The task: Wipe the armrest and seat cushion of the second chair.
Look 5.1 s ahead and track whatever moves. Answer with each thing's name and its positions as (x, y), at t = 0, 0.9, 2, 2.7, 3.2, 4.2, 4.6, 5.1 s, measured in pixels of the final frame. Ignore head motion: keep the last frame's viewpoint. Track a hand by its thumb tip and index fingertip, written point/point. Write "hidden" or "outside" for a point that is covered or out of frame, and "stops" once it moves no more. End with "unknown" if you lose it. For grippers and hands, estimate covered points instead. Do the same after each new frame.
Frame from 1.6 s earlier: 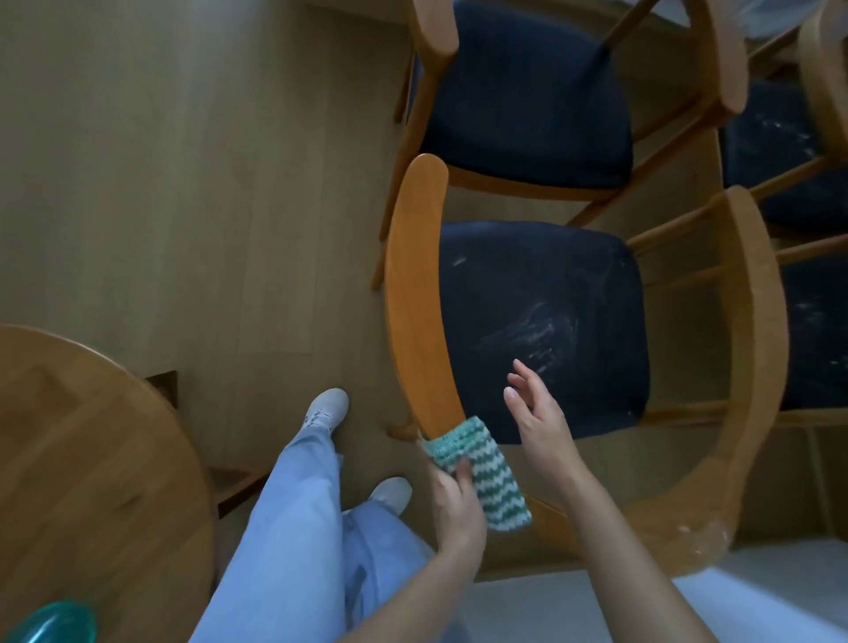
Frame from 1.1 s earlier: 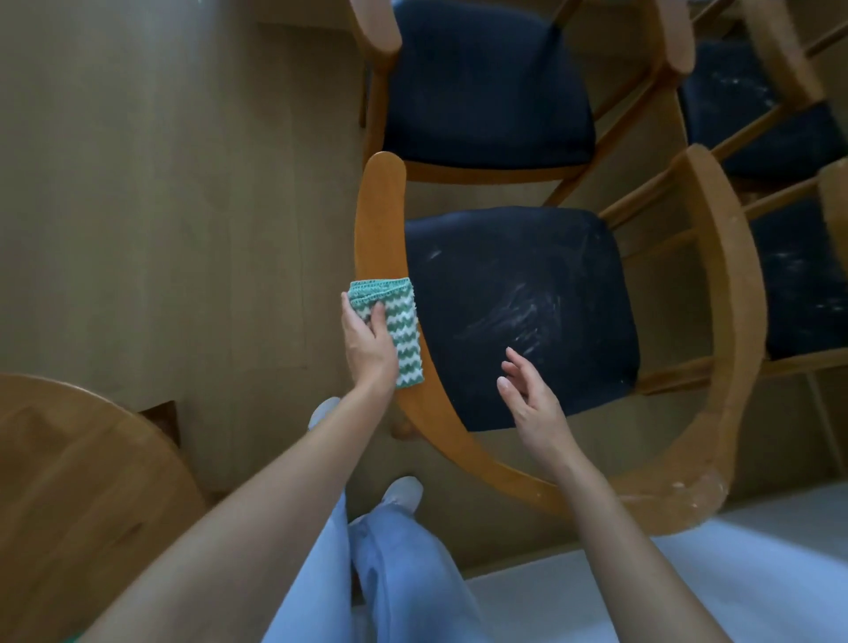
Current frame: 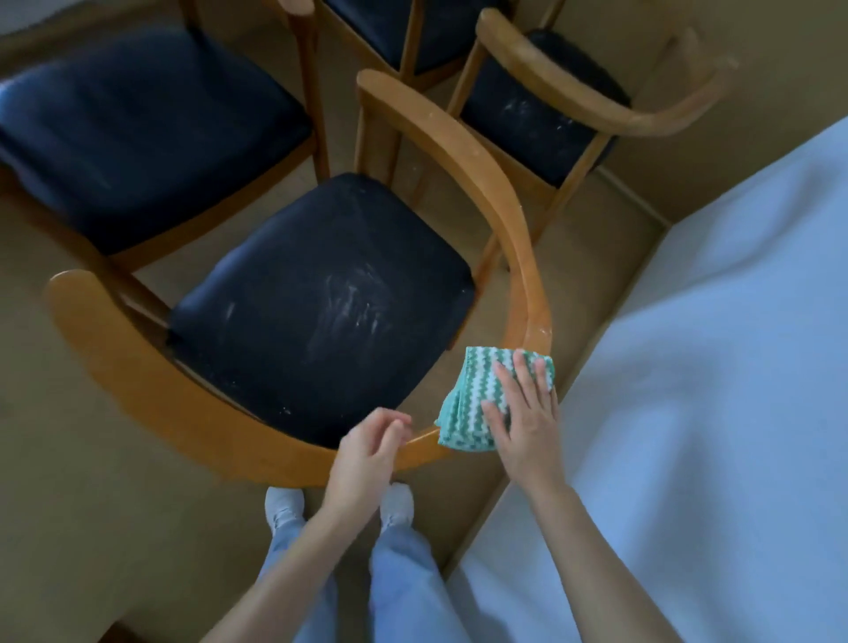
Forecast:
green and white zigzag cloth: (488, 398) (520, 363) (521, 353) (526, 322) (518, 282) (531, 358) (535, 290) (529, 341)
left hand: (398, 420)/(414, 421) (412, 434)/(408, 409) (475, 384)/(465, 364) (478, 357)/(467, 327) (459, 351)/(444, 320) (548, 338)/(524, 304) (530, 363)/(523, 311) (536, 362)/(533, 320)
right hand: (489, 392)/(496, 363) (533, 361)/(544, 325) (521, 349)/(550, 320) (525, 317)/(544, 289) (519, 283)/(537, 252) (540, 356)/(536, 341) (546, 289)/(531, 285) (552, 335)/(535, 324)

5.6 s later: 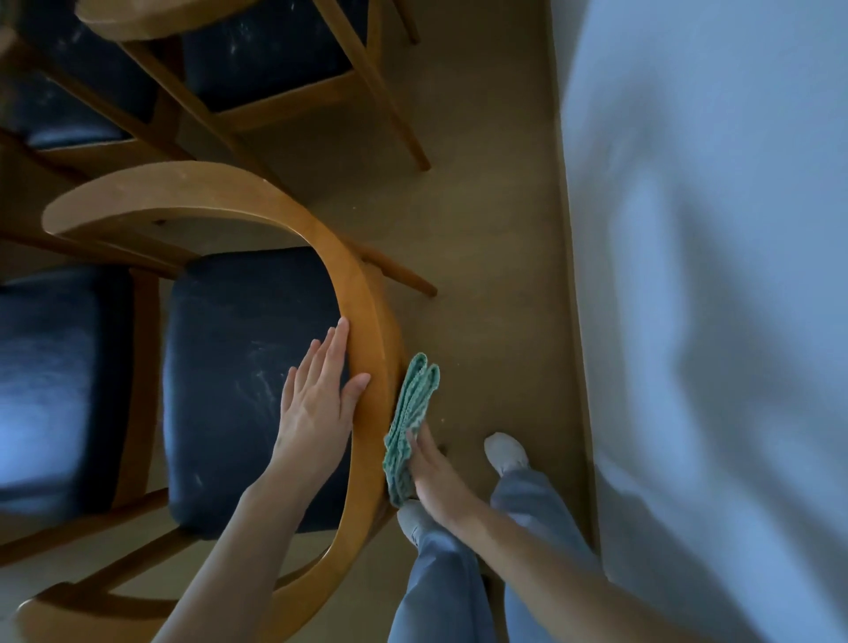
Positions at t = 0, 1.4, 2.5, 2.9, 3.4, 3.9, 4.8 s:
green and white zigzag cloth: (409, 424) (378, 475) (376, 455) (351, 337) (355, 356) (335, 298) (348, 378)
left hand: (366, 367)/(338, 313) (345, 422)/(337, 345) (327, 464)/(323, 398) (297, 450)/(273, 389) (277, 411)/(253, 357) (362, 313)/(331, 275) (337, 369)/(354, 371)
right hand: (400, 429)/(393, 399) (371, 492)/(387, 443) (357, 474)/(412, 422) (342, 341)/(357, 289) (337, 369)/(336, 311) (405, 284)/(403, 254) (384, 325)/(385, 307)

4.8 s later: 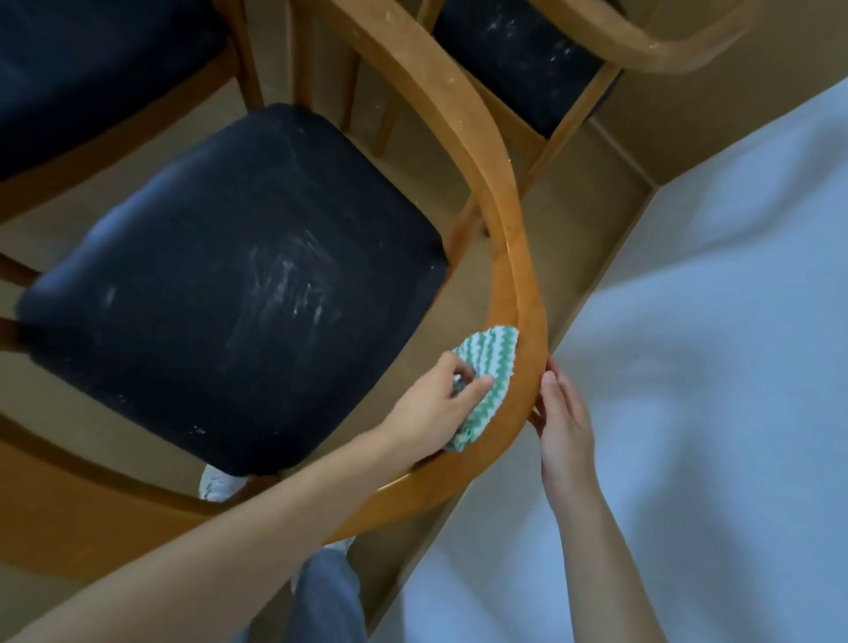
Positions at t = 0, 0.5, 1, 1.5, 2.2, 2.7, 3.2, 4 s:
green and white zigzag cloth: (482, 381) (503, 338) (478, 386) (451, 436) (468, 396) (338, 497) (497, 307) (518, 330)
left hand: (491, 368)/(485, 377) (523, 372)/(503, 323) (489, 418)/(478, 364) (455, 483)/(460, 408) (477, 429)/(471, 381) (320, 537)/(350, 474) (515, 325)/(492, 294) (534, 374)/(543, 328)
right hand: (546, 368)/(535, 349) (542, 361)/(535, 341) (530, 362)/(524, 342) (530, 362)/(532, 343) (537, 361)/(532, 342) (539, 359)/(538, 338) (531, 360)/(527, 334) (585, 363)/(591, 339)

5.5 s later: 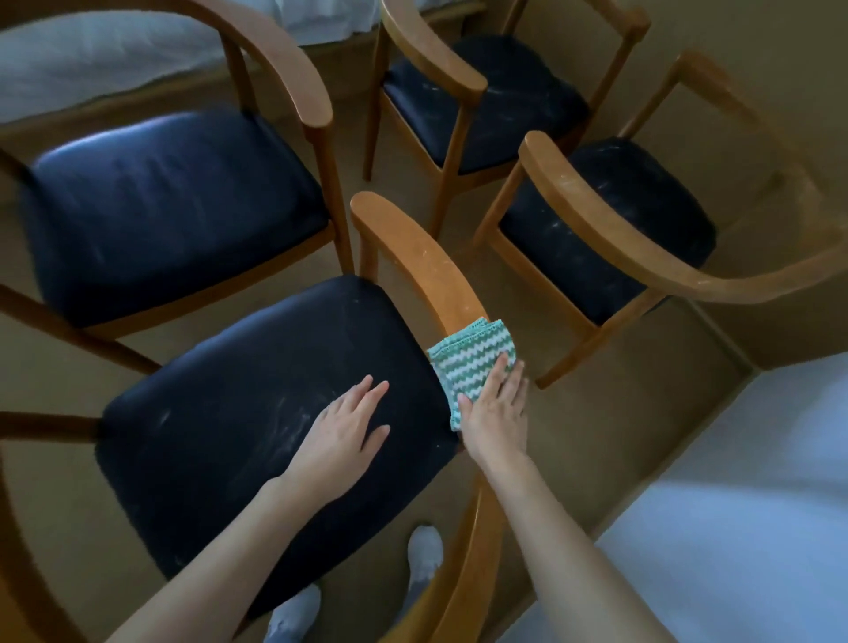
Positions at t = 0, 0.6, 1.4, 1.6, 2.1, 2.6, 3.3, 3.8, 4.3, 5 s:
green and white zigzag cloth: (472, 367) (480, 394) (462, 340) (440, 301) (387, 234) (423, 269) (408, 240) (368, 215) (433, 268) (467, 293)
left hand: (389, 419)/(385, 370) (389, 393)/(371, 353) (385, 388)/(369, 349) (386, 371)/(362, 332) (407, 349)/(365, 320) (401, 349)/(360, 321) (397, 268)/(359, 251) (443, 271)/(398, 258) (439, 278)/(402, 261) (437, 280)/(402, 261)
right hand: (461, 391)/(512, 353) (467, 417)/(510, 368) (453, 362)/(490, 311) (435, 325)/(442, 269) (388, 257)/(379, 208) (421, 291)/(417, 237) (413, 254)/(409, 207) (377, 212)/(367, 203) (446, 271)/(425, 254) (475, 304)/(463, 285)

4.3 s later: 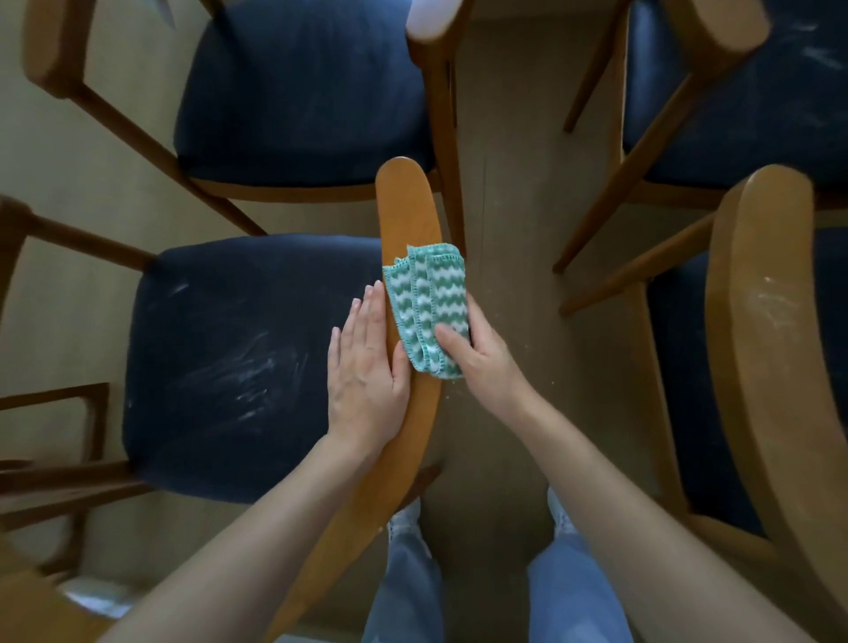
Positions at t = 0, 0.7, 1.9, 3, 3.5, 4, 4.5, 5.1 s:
green and white zigzag cloth: (427, 309) (434, 373) (428, 288) (379, 530) (389, 498) (416, 448) (400, 197) (390, 210)
left hand: (402, 332)/(379, 280) (400, 333)/(376, 280) (397, 330)/(374, 279) (396, 326)/(371, 279) (398, 328)/(371, 280) (396, 326)/(371, 279) (388, 329)/(369, 280) (399, 368)/(366, 329)
right hand: (432, 325)/(439, 283) (435, 393)/(436, 359) (430, 288)/(445, 253) (352, 555)/(409, 489) (366, 512)/(428, 459) (401, 450)/(438, 404) (389, 195)/(397, 141) (380, 231)/(367, 184)

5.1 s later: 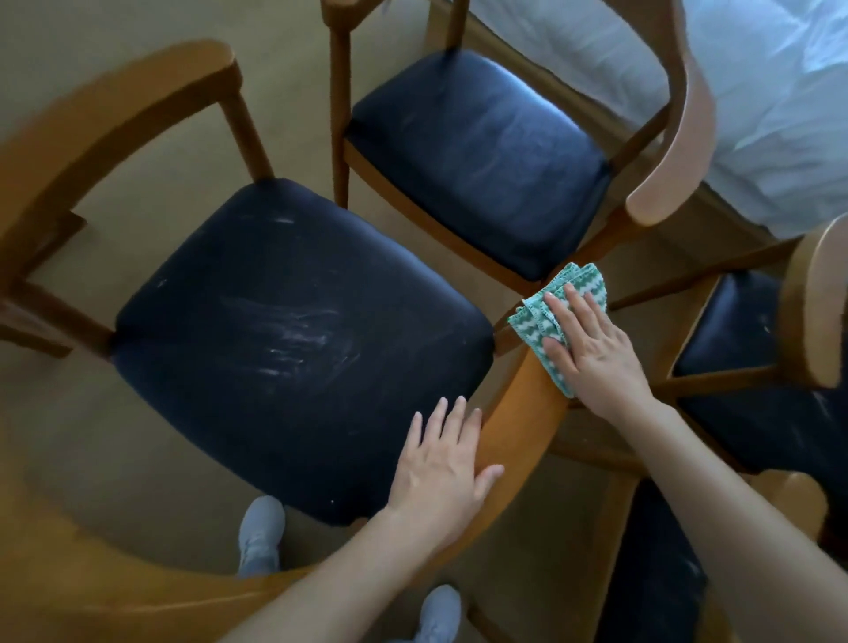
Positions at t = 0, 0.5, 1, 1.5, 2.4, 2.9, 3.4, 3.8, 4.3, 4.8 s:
green and white zigzag cloth: (559, 321) (508, 396) (518, 380) (475, 452) (509, 397) (436, 492) (415, 520) (498, 419) (446, 481) (545, 316)
left hand: (500, 450)/(477, 393) (301, 549)/(268, 573) (305, 541)/(292, 526) (308, 548)/(301, 501) (304, 542)/(297, 502) (308, 551)/(297, 501) (306, 556)/(297, 504) (307, 553)/(297, 501) (304, 542)/(298, 500) (305, 541)/(299, 502)
right hand: (543, 332)/(549, 288) (464, 433)/(451, 409) (484, 384)/(483, 373) (438, 463)/(444, 445) (464, 405)/(475, 409) (393, 510)/(407, 491) (372, 551)/(366, 523) (453, 446)/(453, 431) (408, 510)/(408, 487) (510, 341)/(512, 328)

